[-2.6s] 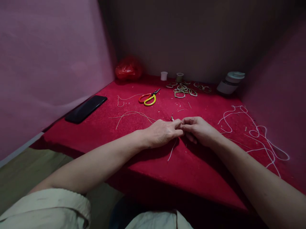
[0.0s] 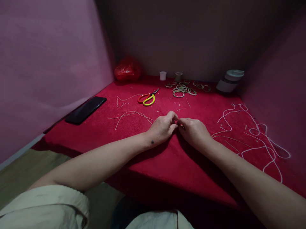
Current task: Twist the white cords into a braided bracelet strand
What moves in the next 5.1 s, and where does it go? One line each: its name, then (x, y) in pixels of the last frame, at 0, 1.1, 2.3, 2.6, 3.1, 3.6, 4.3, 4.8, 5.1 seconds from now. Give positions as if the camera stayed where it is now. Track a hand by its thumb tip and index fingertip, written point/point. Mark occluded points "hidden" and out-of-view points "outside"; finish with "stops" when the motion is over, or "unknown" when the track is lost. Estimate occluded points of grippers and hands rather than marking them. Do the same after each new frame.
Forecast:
left hand: (175, 125)/(177, 122) (174, 125)/(176, 127) (170, 123)/(167, 122) (172, 129)/(171, 128) (169, 132)/(167, 136) (179, 145)/(174, 149) (171, 126)/(171, 126) (164, 125)/(162, 128) (168, 124)/(165, 129)
right hand: (179, 125)/(178, 126) (180, 127)/(181, 132) (181, 126)/(178, 130) (180, 126)/(178, 130) (179, 126)/(178, 129) (179, 126)/(178, 130) (176, 125)/(179, 129) (177, 125)/(179, 130) (177, 127)/(175, 126)

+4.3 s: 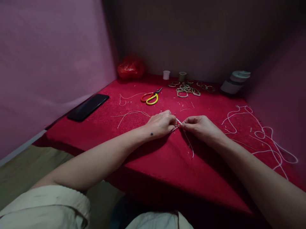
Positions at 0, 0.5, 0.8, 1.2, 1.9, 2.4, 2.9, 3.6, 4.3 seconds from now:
left hand: (174, 126)/(175, 126) (168, 125)/(166, 128) (172, 124)/(169, 129) (174, 121)/(173, 126) (172, 126)/(174, 126) (171, 124)/(173, 123) stops
right hand: (180, 125)/(183, 130) (181, 126)/(183, 131) (181, 127)/(179, 126) (176, 128)/(176, 129) (181, 128)/(181, 130) (182, 130)/(178, 125) (181, 125)/(179, 126) (180, 124)/(178, 125) (181, 125)/(180, 127)

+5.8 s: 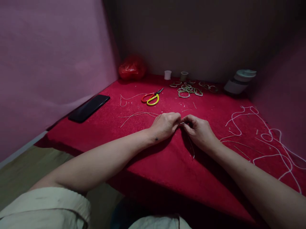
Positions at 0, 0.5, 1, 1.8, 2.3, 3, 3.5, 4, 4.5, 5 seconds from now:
left hand: (179, 122)/(178, 125) (178, 121)/(178, 120) (178, 121)/(178, 120) (183, 123)/(180, 128) (180, 121)/(180, 126) (180, 122)/(180, 126) (183, 124)/(182, 127) (181, 123)/(181, 127) (174, 126)/(169, 129) (158, 132)/(153, 137)
right hand: (184, 124)/(179, 124) (182, 124)/(177, 122) (181, 122)/(183, 126) (184, 123)/(183, 125) (184, 122)/(183, 122) (184, 123)/(184, 127) (184, 125)/(185, 127) (185, 125)/(185, 127) (190, 130)/(191, 135) (194, 135)/(195, 139)

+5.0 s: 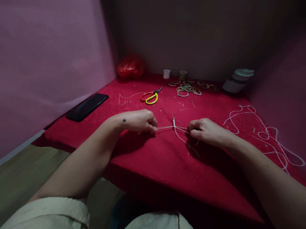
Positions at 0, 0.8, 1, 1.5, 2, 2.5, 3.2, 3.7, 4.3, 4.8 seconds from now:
left hand: (157, 131)/(152, 136) (170, 127)/(171, 132) (171, 128)/(169, 133) (174, 129)/(170, 132) (172, 127)/(171, 131) (169, 134)/(170, 137) (170, 123)/(171, 122) (171, 124)/(169, 130) (170, 128)/(170, 136) (169, 127)/(168, 135)
right hand: (193, 133)/(194, 138) (179, 130)/(179, 135) (177, 133)/(177, 138) (176, 133)/(178, 140) (178, 131)/(180, 138) (176, 122)/(175, 115) (171, 122)/(173, 114) (175, 126)/(176, 126) (173, 128)/(172, 130) (173, 127)/(172, 129)

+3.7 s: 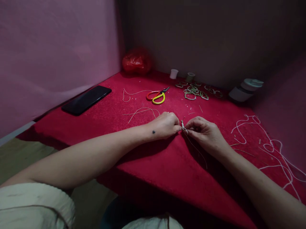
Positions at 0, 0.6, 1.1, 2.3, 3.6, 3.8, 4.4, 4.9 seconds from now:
left hand: (180, 128)/(177, 134) (180, 132)/(179, 141) (179, 132)/(178, 140) (181, 132)/(178, 140) (179, 135)/(178, 144) (183, 133)/(179, 142) (178, 135)/(176, 140) (180, 126)/(180, 128)
right hand: (185, 130)/(186, 130) (182, 132)/(181, 134) (183, 132)/(181, 134) (186, 131)/(185, 134) (186, 133)/(187, 137) (190, 130)/(191, 133) (205, 139)/(204, 141) (197, 135)/(200, 138)

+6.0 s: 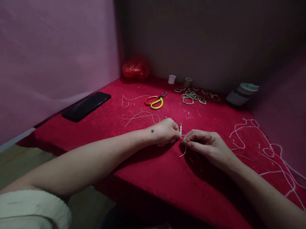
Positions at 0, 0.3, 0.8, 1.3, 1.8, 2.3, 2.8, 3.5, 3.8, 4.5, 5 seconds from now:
braided white cord bracelet strand: (181, 130) (180, 130) (180, 131) (181, 131) (184, 131) (184, 131) (188, 130) (193, 128) (187, 128) (193, 131) (186, 128)
left hand: (180, 137)/(177, 140) (179, 138)/(177, 141) (182, 138)/(177, 140) (182, 137)/(177, 141) (172, 141)/(169, 147) (180, 153)/(179, 157) (259, 102)/(250, 93) (187, 143)/(182, 148) (152, 107)/(153, 107) (192, 133)/(188, 131) (189, 130)/(186, 130)
right hand: (186, 142)/(187, 146) (183, 149)/(185, 154) (183, 137)/(182, 134) (184, 138)/(186, 142) (189, 139)/(195, 146) (187, 145)/(179, 138) unknown

